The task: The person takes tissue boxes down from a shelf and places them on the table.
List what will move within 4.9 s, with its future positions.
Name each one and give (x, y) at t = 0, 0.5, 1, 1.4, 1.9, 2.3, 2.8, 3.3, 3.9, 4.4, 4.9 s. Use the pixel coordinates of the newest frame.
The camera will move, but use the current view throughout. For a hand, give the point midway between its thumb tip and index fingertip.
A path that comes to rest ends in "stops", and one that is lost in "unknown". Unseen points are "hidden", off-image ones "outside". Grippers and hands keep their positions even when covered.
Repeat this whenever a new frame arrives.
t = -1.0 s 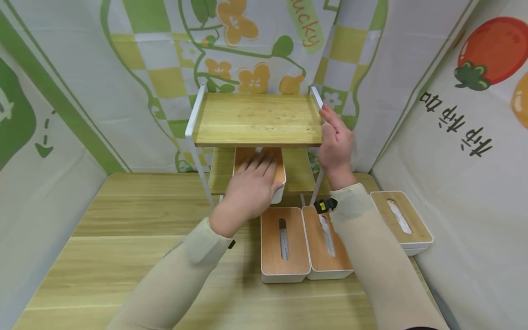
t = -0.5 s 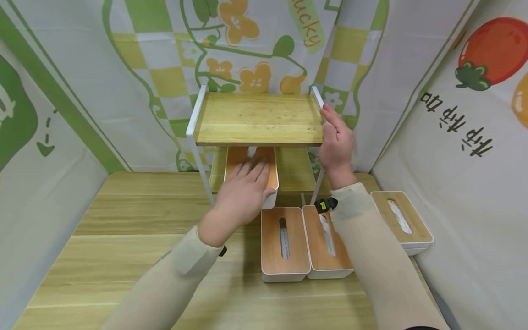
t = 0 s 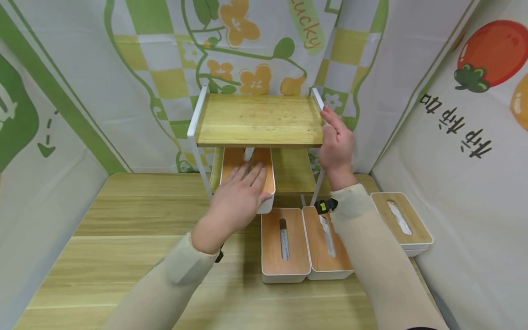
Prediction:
white tissue box with wooden lid: (248, 171) (249, 172) (248, 173) (247, 175) (247, 176) (245, 181) (245, 186) (239, 204) (222, 225) (209, 247) (200, 257)
left hand: (261, 182) (238, 178) (217, 189) (220, 189) (222, 183) (221, 187) (221, 194) (215, 214) (198, 231) (183, 250) (171, 261)

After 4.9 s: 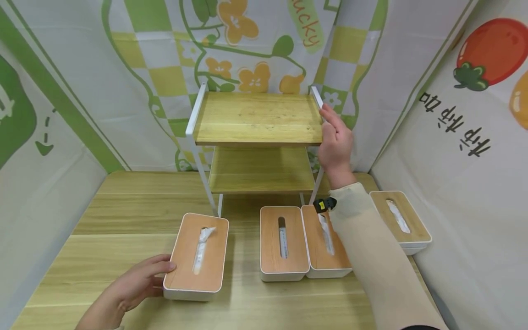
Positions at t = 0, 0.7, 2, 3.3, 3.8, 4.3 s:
white tissue box with wooden lid: (199, 256) (189, 257) (222, 244) (235, 242) stops
left hand: (170, 259) (163, 259) (198, 245) (212, 243) stops

